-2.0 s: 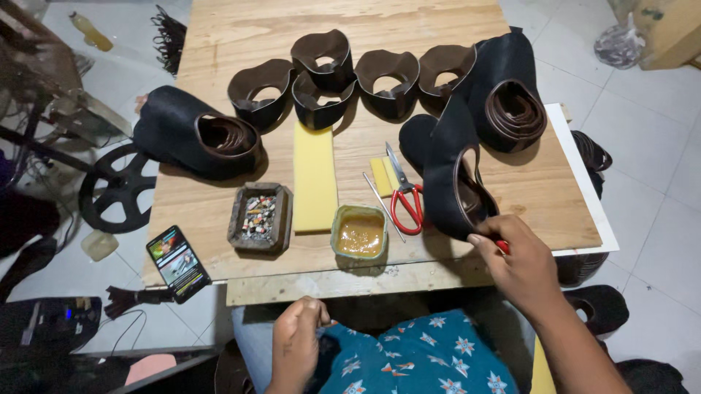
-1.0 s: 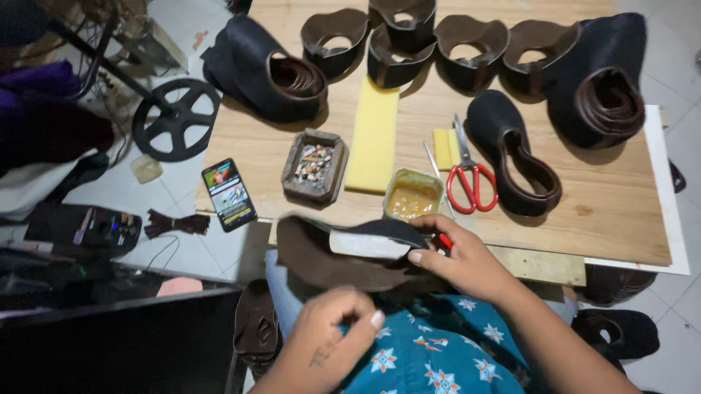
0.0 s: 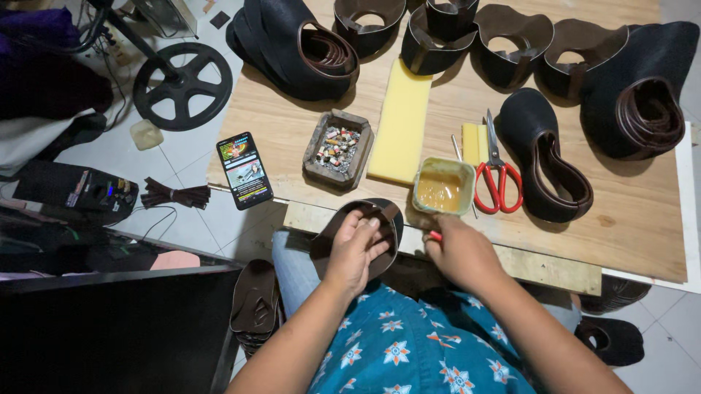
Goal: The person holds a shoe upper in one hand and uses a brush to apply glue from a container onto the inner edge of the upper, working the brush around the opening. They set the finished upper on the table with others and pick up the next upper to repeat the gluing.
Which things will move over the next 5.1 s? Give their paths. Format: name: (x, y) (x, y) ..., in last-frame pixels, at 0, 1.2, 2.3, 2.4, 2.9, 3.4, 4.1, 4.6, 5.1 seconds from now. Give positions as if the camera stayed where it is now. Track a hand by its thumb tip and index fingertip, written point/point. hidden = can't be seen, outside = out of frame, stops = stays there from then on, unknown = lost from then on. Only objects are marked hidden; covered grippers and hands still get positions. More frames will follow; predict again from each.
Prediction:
red-handled glue brush: (434, 235) (427, 239) (468, 161) (474, 156) (529, 180) (519, 196) (501, 189) (480, 184) (495, 175)
black shoe upper with brown lining: (356, 239) (367, 248) (368, 236) (370, 235) (380, 225) stops
square plastic glue container: (444, 187) (444, 187) (444, 187) (444, 187) (444, 187) (467, 184) (467, 188) (456, 174) (455, 172)
left hand: (374, 221)/(372, 212) (403, 233)/(400, 219) (391, 222)/(387, 219) (390, 222)/(386, 222) (434, 225)/(422, 184) (442, 213)/(452, 167) (436, 212)/(454, 169) (440, 210)/(433, 154) (441, 207)/(434, 147)
right hand: (428, 241)/(435, 223) (418, 237)/(424, 232) (465, 161)/(472, 149) (471, 147)/(475, 138) (540, 175)/(537, 166) (515, 201)/(512, 191) (492, 194)/(491, 193) (477, 190)/(476, 181) (493, 183)/(495, 170)

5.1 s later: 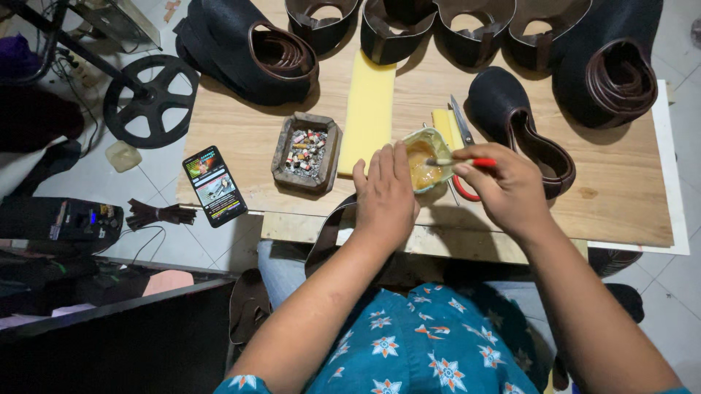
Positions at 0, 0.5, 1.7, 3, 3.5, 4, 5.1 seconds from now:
red-handled glue brush: (460, 162) (482, 197) (392, 221) (438, 179) (360, 217) (371, 209) (381, 219)
black shoe upper with brown lining: (332, 235) (351, 241) (342, 243) stops
left hand: (414, 199)/(397, 140) (378, 249)/(374, 246) (361, 229)/(360, 221) (349, 219)/(350, 211) (355, 225)/(354, 221) (356, 225)/(356, 221) (336, 220)/(338, 224)
right hand: (459, 171)/(459, 157) (501, 187)/(491, 178) (394, 223)/(394, 217) (438, 183)/(440, 172) (367, 223)/(366, 213) (380, 211)/(379, 205) (381, 223)/(383, 212)

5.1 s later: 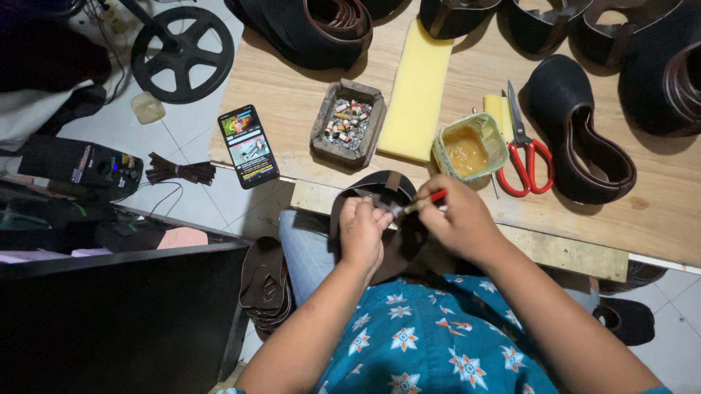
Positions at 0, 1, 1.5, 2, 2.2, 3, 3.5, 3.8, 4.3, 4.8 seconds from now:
red-handled glue brush: (422, 204) (432, 203) (479, 159) (460, 201) (440, 206) (413, 213) (409, 201) (457, 196) (480, 214) (512, 147)
black shoe upper with brown lining: (379, 224) (377, 219) (379, 217) (378, 217) (377, 219) (374, 220) (380, 218) (370, 225) (361, 175) (371, 153)
left hand: (367, 199)/(370, 203) (362, 191)/(366, 187) (359, 194)/(382, 186) (389, 196)/(386, 200) (381, 205)/(382, 196) (384, 198)/(381, 215) (394, 212)/(397, 214) (395, 227)/(389, 222) (450, 265)/(450, 234) (397, 238)/(371, 198)
right hand: (422, 208)/(425, 197) (437, 201)/(439, 199) (474, 158)/(482, 150) (468, 202)/(471, 191) (440, 210)/(442, 198) (410, 223)/(413, 211) (405, 206)/(399, 181) (451, 205)/(461, 189) (456, 222)/(451, 206) (521, 143)/(514, 138)

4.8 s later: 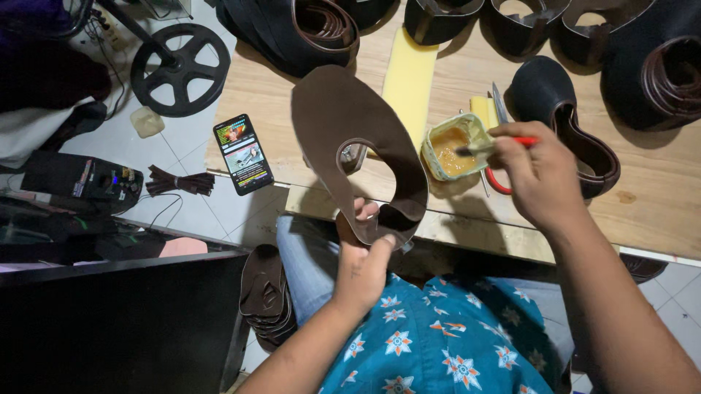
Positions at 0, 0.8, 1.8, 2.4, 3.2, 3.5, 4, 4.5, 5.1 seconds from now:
red-handled glue brush: (495, 146) (428, 221) (433, 214) (491, 140) (430, 218) (446, 225) (448, 203) (505, 120) (434, 214)
black shoe upper with brown lining: (359, 156) (386, 137) (405, 157) (398, 151) (399, 173) (383, 162) (285, 128) (357, 149) (337, 157)
left hand: (388, 238)/(362, 200) (384, 202)/(376, 187) (383, 192)/(362, 184) (378, 191)/(361, 188) (380, 211)/(359, 193) (365, 208)/(337, 194) (329, 191)/(316, 181) (385, 206)/(364, 187) (376, 199)/(366, 183)
right hand: (503, 141)/(497, 137) (430, 231)/(434, 221) (427, 217)/(431, 217) (484, 140)/(490, 137) (426, 222)/(430, 218) (449, 211)/(449, 211) (448, 211)/(445, 196) (504, 117)/(504, 107) (437, 226)/(435, 211)

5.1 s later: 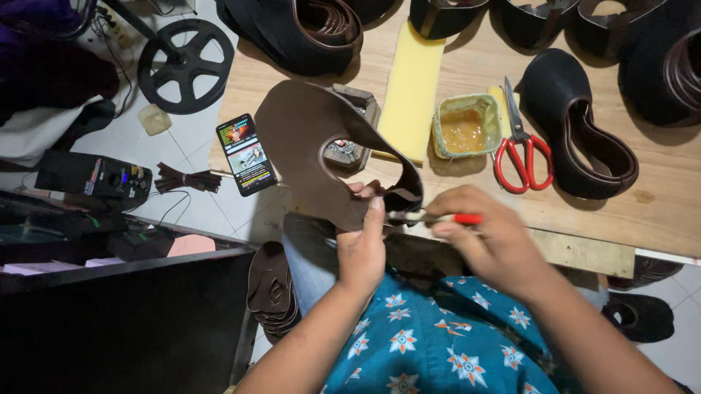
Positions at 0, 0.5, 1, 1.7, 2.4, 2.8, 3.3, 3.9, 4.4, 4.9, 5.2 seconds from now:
red-handled glue brush: (435, 218) (438, 225) (427, 234) (434, 235) (435, 239) (447, 234) (456, 247) (599, 229) (563, 227) stops
black shoe upper with brown lining: (337, 159) (350, 158) (371, 156) (355, 170) (389, 164) (404, 162) (406, 174) (386, 173) (448, 90) outside outside
left hand: (377, 201)/(367, 184) (381, 210)/(373, 196) (377, 214)/(375, 202) (395, 221)/(394, 202) (393, 218)/(387, 202) (391, 217)/(376, 202) (389, 224)/(362, 210) (387, 222)/(368, 214) (454, 116)/(451, 117) outside outside
right hand: (438, 230)/(436, 215) (441, 235)/(440, 224) (432, 243)/(425, 236) (428, 247)/(431, 235) (440, 238)/(439, 234) (445, 235)/(449, 232) (449, 255)/(453, 244) (587, 226)/(579, 215) (537, 234)/(565, 235) (538, 230)/(568, 231) (539, 231)/(569, 230)

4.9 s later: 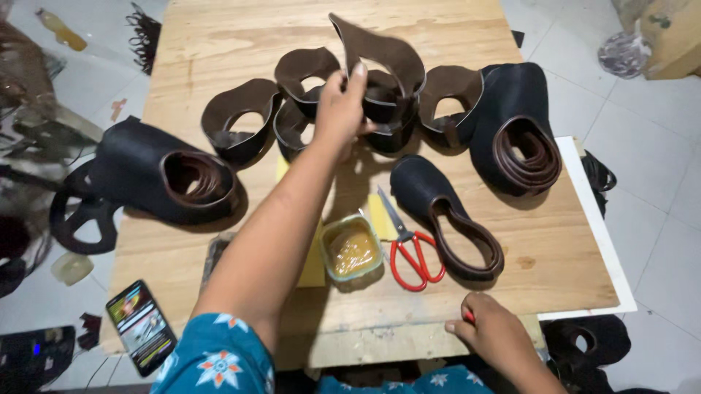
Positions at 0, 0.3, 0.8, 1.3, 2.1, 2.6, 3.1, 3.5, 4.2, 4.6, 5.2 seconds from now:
red-handled glue brush: (469, 316) (471, 322) (466, 320) (506, 316) outside outside (377, 366) (383, 332) (375, 310) (385, 305) (358, 264)
black shoe upper with brown lining: (379, 68) (377, 90) stops
black shoe upper with brown lining: (446, 217) (446, 217) (446, 217) (453, 222) (425, 277) (358, 373) (334, 373) (314, 376) (323, 361) (320, 347) (319, 346)
left hand: (361, 65)/(359, 72) (338, 90)/(342, 87) (331, 334)/(332, 338) (332, 370)/(328, 362) (333, 370)/(336, 346) outside (309, 374)/(303, 337) outside (332, 351)/(332, 334) (324, 340)/(317, 331) (325, 344)/(317, 330)
right hand: (448, 326)/(474, 320) (448, 328)/(474, 320) (447, 332)/(469, 322) (489, 300)/(498, 289) outside (404, 350)/(399, 353) (350, 385)/(350, 349) (359, 338)/(363, 335) (351, 313)/(359, 310) (373, 288)/(369, 276) (354, 266)/(357, 255)

